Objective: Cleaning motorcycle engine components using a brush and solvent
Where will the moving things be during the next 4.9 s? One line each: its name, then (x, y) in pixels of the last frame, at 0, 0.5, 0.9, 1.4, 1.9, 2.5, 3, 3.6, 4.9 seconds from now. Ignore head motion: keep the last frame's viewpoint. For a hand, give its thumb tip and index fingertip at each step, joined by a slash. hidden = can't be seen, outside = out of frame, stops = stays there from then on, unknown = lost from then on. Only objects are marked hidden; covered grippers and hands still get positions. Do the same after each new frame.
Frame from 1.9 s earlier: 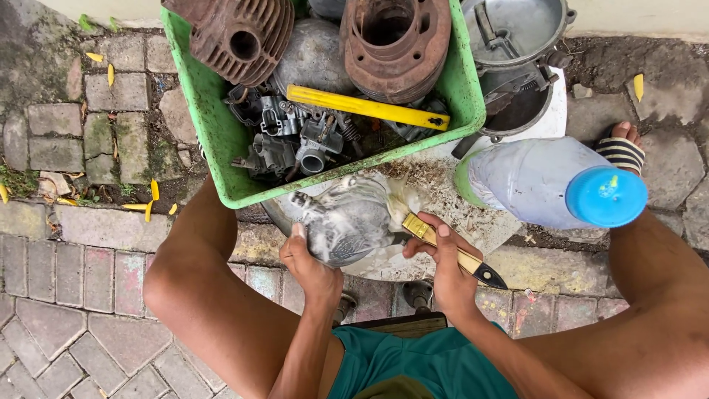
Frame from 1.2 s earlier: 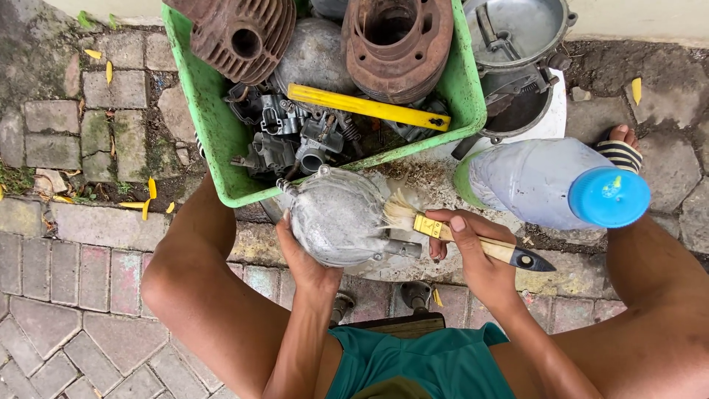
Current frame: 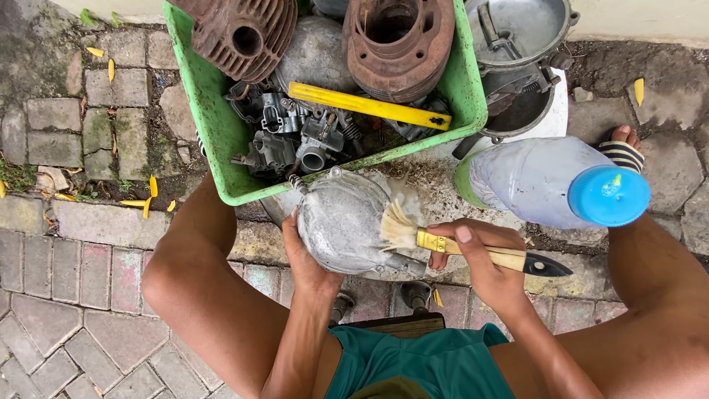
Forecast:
round gray metal engine cover: (345, 222) (347, 223) (370, 230) (381, 229) (380, 226) (371, 221) (370, 224) stops
wooden paintbrush with black tip: (474, 250) (472, 257) (448, 259) (441, 273) (437, 284) (428, 280) (412, 294) (403, 297) (416, 252)
left hand: (293, 211)/(324, 199) (292, 212)/(321, 198) (324, 220)/(352, 223) (338, 238)/(352, 256) (330, 245)/(351, 237) (342, 225)/(349, 245) (341, 223)/(346, 248) (347, 219)/(344, 240) (339, 218)/(343, 243)
right hand: (465, 227)/(433, 224) (458, 240)/(430, 232) (433, 246)/(410, 236) (423, 259)/(402, 253) (409, 273)/(394, 269) (396, 269)/(386, 267) (389, 291)/(376, 279) (382, 294)/(368, 285) (413, 244)/(396, 231)

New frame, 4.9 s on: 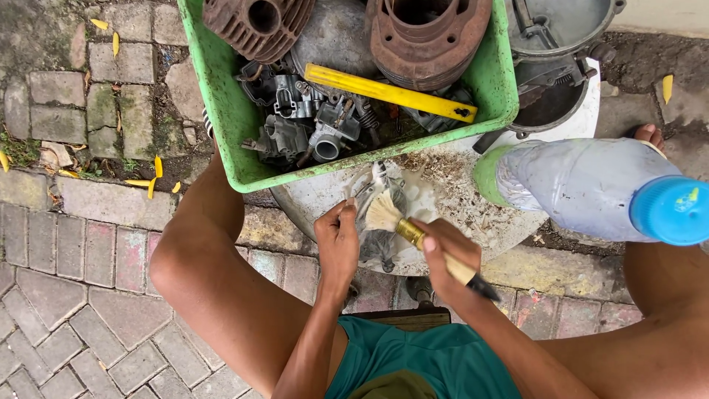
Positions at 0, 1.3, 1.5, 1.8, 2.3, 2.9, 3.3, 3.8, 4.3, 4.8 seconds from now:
round gray metal engine cover: (382, 222) (374, 210) (374, 213) (373, 210) (377, 213) (381, 219) (389, 225) (374, 235) (373, 239) (373, 233)
wooden paintbrush with black tip: (432, 249) (405, 283) (419, 258) (413, 280) (415, 303) (437, 272) (469, 233) (462, 241) (463, 241) (460, 232)
left hand: (352, 210)/(355, 236) (343, 197)/(343, 228) (340, 195)/(346, 225) (340, 194)/(344, 229) (351, 191)/(368, 191) (351, 195)/(357, 240) (360, 214)/(374, 246) (338, 247)/(352, 263) (336, 256)/(351, 268) (335, 263)/(348, 271)
right hand: (430, 241)/(412, 226) (391, 282)/(385, 264) (410, 253)/(402, 233) (402, 276)/(393, 260) (396, 289)/(390, 272) (421, 263)/(413, 243) (462, 218)/(447, 196) (456, 221)/(441, 203) (454, 231)/(439, 210) (450, 213)/(430, 200)

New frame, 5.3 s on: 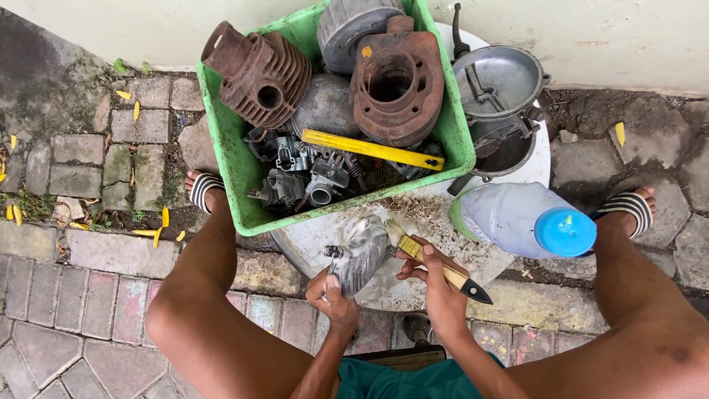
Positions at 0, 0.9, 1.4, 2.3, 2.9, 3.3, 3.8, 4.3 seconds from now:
round gray metal engine cover: (360, 255) (350, 258) (365, 268) (388, 259) (389, 257) stops
wooden paintbrush with black tip: (438, 263) (463, 280) (450, 311) (421, 276) (421, 279) (423, 293) (416, 286) (411, 277)
left hand: (332, 282)/(335, 293) (303, 247)/(337, 231) (307, 258)/(343, 243) (350, 241)/(366, 253) (342, 244)/(367, 231) (343, 240)/(370, 228) (354, 237)/(373, 245) (350, 243)/(372, 267)
right hand: (429, 247)/(409, 240) (438, 265)/(423, 254) (432, 300)/(427, 272) (404, 272)/(400, 242) (400, 274)/(392, 251) (408, 283)/(401, 264) (402, 282)/(392, 264) (390, 274)/(379, 252)

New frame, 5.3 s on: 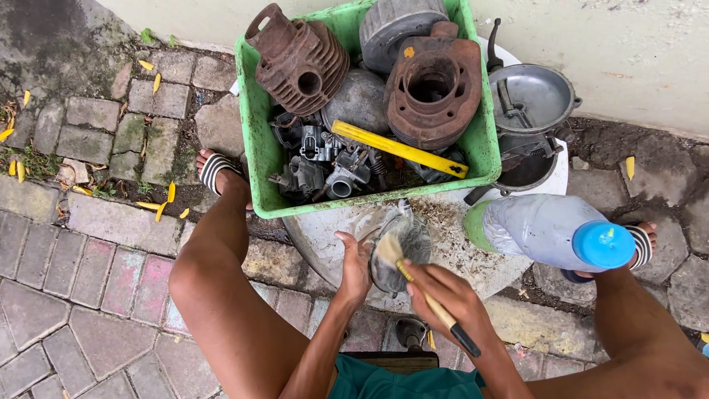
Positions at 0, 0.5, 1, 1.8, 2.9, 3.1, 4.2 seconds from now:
wooden paintbrush with black tip: (429, 296) (428, 306) (430, 286) (434, 273) (425, 282) (414, 309) (408, 318)
left hand: (341, 236)/(352, 220) (349, 224)/(375, 220) (359, 228)/(383, 248) (358, 226)/(367, 253) (358, 226)/(375, 253) (358, 225)/(366, 251) (360, 229)/(366, 232)
right hand: (412, 287)/(406, 265) (409, 296)/(403, 280) (409, 279)/(403, 264) (423, 264)/(420, 249) (418, 270)/(416, 257) (410, 291)/(400, 281) (399, 305)/(388, 296)

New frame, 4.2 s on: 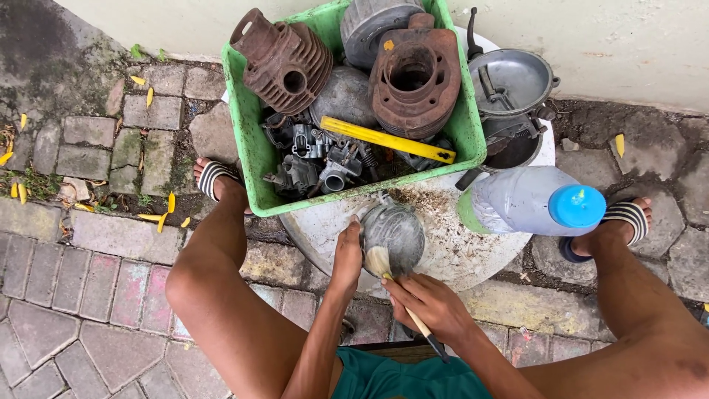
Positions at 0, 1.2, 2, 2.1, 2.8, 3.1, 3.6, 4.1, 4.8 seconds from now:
wooden paintbrush with black tip: (407, 304) (439, 255) (435, 290) (436, 295) (421, 272) (434, 265) (434, 265) (421, 274) (409, 231)
left hand: (355, 222)/(362, 226) (351, 234)/(363, 230) (348, 230)/(357, 244) (348, 229)/(357, 243) (365, 245)/(381, 241) (370, 241)/(388, 251) (356, 228)/(362, 229) (375, 230)/(358, 216) (394, 262)/(364, 217)
right hand: (396, 292)/(385, 284) (431, 246)/(424, 228) (423, 280)/(411, 273) (423, 282)/(410, 269) (409, 257)/(395, 242) (422, 254)/(409, 241) (421, 255)/(408, 241) (407, 273)/(399, 254) (400, 222)/(392, 207)

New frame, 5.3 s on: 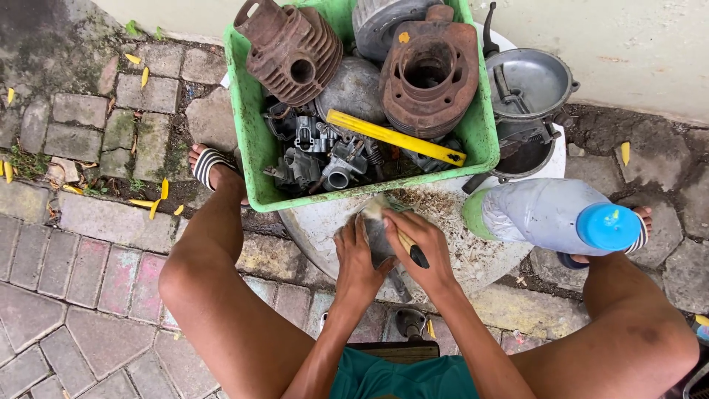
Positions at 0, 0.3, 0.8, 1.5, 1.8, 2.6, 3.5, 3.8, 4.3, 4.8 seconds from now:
wooden paintbrush with black tip: (400, 233) (411, 235) (420, 231) (422, 225) (436, 239) (450, 255) (438, 287) (431, 291) (420, 286) (434, 268)
left hand: (396, 263)/(360, 217) (400, 264)/(361, 219) (401, 262)/(361, 218) (400, 263)/(363, 217) (400, 261)/(363, 215) (397, 261)/(362, 216) (395, 260)/(361, 214) (385, 255)/(362, 213) stops
right hand: (389, 223)/(382, 214) (404, 218)/(394, 207) (408, 220)/(396, 213) (418, 208)/(404, 202) (429, 236)/(415, 231) (439, 244)/(425, 235) (423, 274)/(408, 268) (414, 279)/(395, 274) (402, 272)/(388, 278) (422, 253)/(409, 245)

